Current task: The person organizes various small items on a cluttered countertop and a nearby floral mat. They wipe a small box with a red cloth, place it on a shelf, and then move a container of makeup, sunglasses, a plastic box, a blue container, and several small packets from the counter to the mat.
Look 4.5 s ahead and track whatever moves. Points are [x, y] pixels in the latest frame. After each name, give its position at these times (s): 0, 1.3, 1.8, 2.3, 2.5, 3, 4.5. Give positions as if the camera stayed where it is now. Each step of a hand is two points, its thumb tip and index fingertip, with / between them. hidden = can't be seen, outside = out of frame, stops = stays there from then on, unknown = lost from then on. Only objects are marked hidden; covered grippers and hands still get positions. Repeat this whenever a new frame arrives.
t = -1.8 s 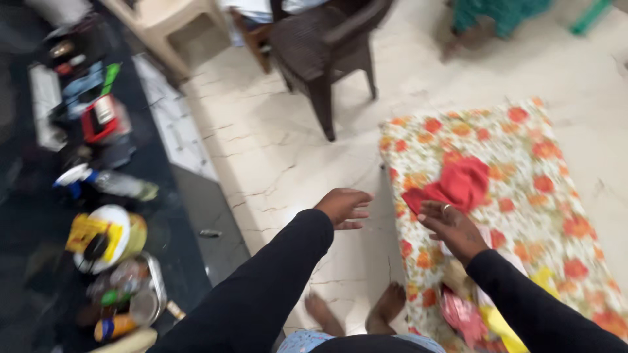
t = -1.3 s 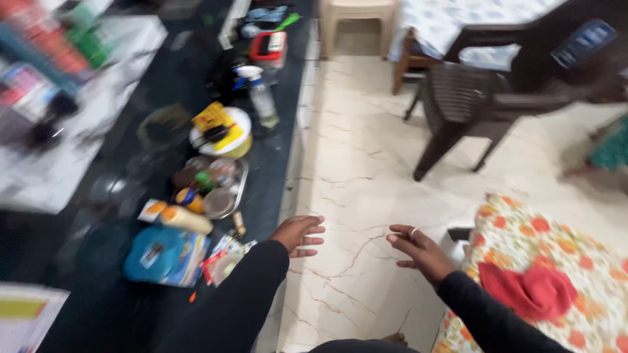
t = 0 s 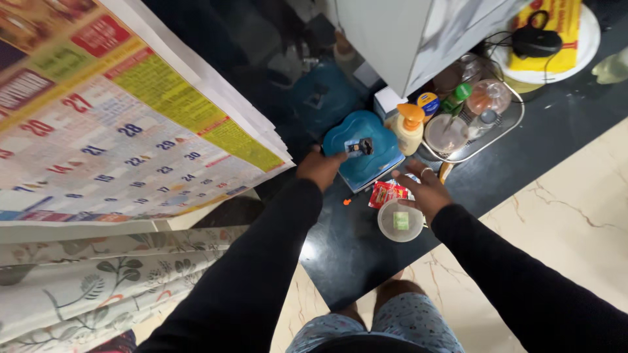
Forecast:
blue flower-shaped container: [360, 146] [435, 249] outside outside outside outside outside
left hand: [344, 156]/[329, 157] [394, 215]/[385, 209] outside outside outside outside outside
right hand: [398, 175]/[410, 162] [465, 276]/[487, 247] outside outside outside outside outside

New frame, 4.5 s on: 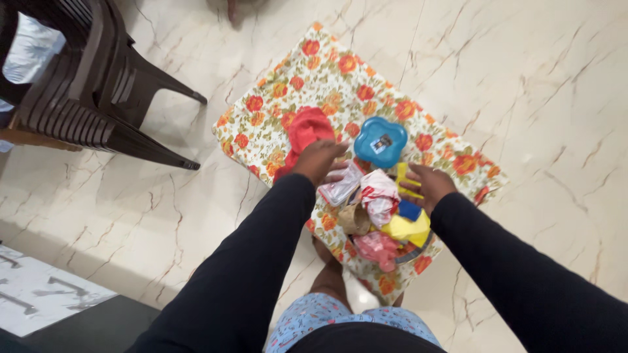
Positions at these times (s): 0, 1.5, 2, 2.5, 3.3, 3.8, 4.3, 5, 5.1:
round clear plastic container: outside outside outside outside outside outside outside [315, 313] [333, 287]
left hand: [345, 145]/[342, 145] outside outside outside outside outside outside outside [314, 351]/[313, 331]
right hand: [412, 165]/[412, 167] outside outside outside outside outside outside outside/[328, 340] [351, 331]/[351, 310]

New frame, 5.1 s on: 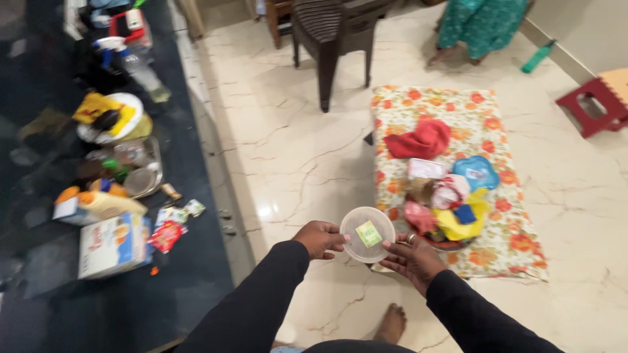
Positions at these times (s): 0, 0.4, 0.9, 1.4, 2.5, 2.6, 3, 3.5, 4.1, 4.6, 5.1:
round clear plastic container: [367, 234] [486, 240] [496, 258] [493, 224] stops
red packet: [166, 235] [166, 235] [166, 235] [166, 235] [166, 235] [166, 235] [166, 235] [166, 235] [166, 235] [160, 255] [166, 254]
left hand: [347, 237]/[345, 234] [447, 221]/[441, 221] [469, 212]/[458, 214] [475, 207]/[470, 213] [328, 222]/[330, 220] [288, 234]/[292, 231] [175, 294]/[184, 292] [115, 324]/[130, 323] [112, 293]/[129, 288] [117, 324]/[133, 320] [121, 303]/[135, 303]
right hand: [388, 244]/[391, 238] [513, 249]/[519, 249] [520, 256]/[527, 263] [516, 233]/[514, 240] [421, 223]/[416, 227] [392, 225]/[389, 228] [279, 253]/[287, 254] [226, 246]/[234, 246] [168, 257]/[165, 239] [165, 254]/[151, 247] [160, 249]/[167, 250]

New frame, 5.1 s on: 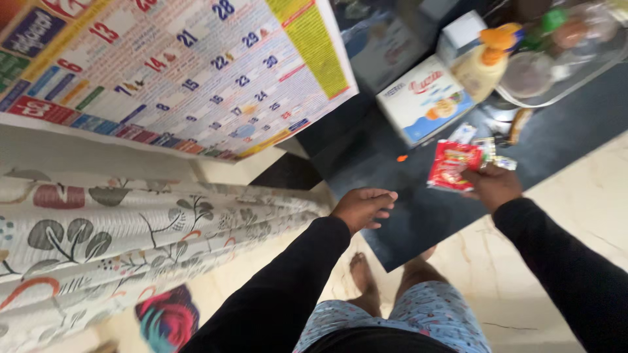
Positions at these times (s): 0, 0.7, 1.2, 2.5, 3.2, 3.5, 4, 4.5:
red packet: [454, 167] [496, 335] outside outside outside outside outside hidden
left hand: [394, 195]/[394, 197] [488, 334]/[485, 322] outside outside outside outside outside [309, 328]/[319, 309]
right hand: [464, 170]/[463, 172] outside outside outside outside outside outside outside

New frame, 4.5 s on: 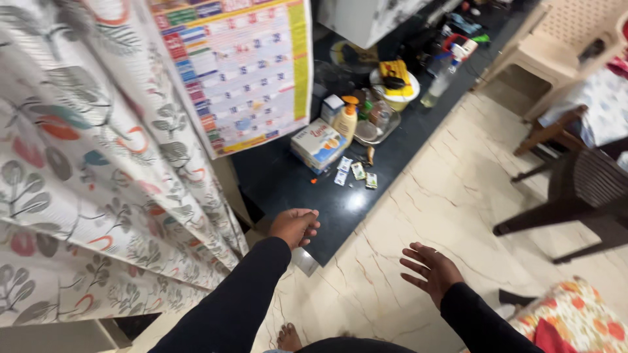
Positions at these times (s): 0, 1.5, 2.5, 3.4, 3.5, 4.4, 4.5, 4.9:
green and white sachet: [371, 180] [378, 178] [351, 178] [336, 175] [336, 175] hidden hidden hidden
green and white sachet: [358, 171] [358, 171] [358, 171] [364, 166] [364, 164] [335, 164] [330, 164] [325, 172]
left hand: [316, 213]/[315, 214] [345, 165]/[345, 171] [336, 146]/[345, 166] [338, 154]/[344, 156] [337, 155]/[343, 157] [339, 148]/[341, 152] [339, 151]/[338, 152] [331, 158]/[330, 157]
right hand: [422, 248]/[413, 247] [378, 177]/[383, 164] [359, 163]/[358, 163] [364, 163]/[374, 166] [363, 164]/[374, 164] [338, 159]/[339, 160] [338, 160]/[339, 163] [357, 165]/[365, 156]

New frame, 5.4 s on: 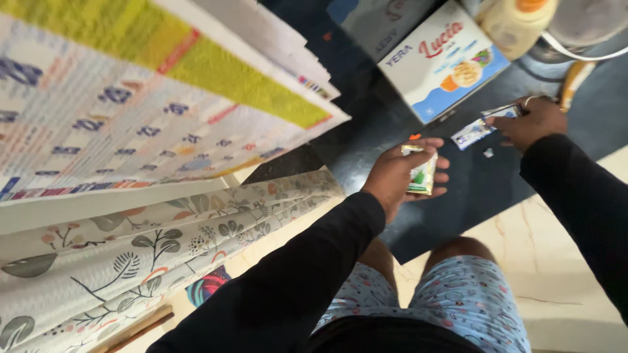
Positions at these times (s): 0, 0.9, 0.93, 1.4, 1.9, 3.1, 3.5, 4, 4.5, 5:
blue and white sachet strip: [485, 126] hidden hidden hidden hidden hidden outside outside outside hidden

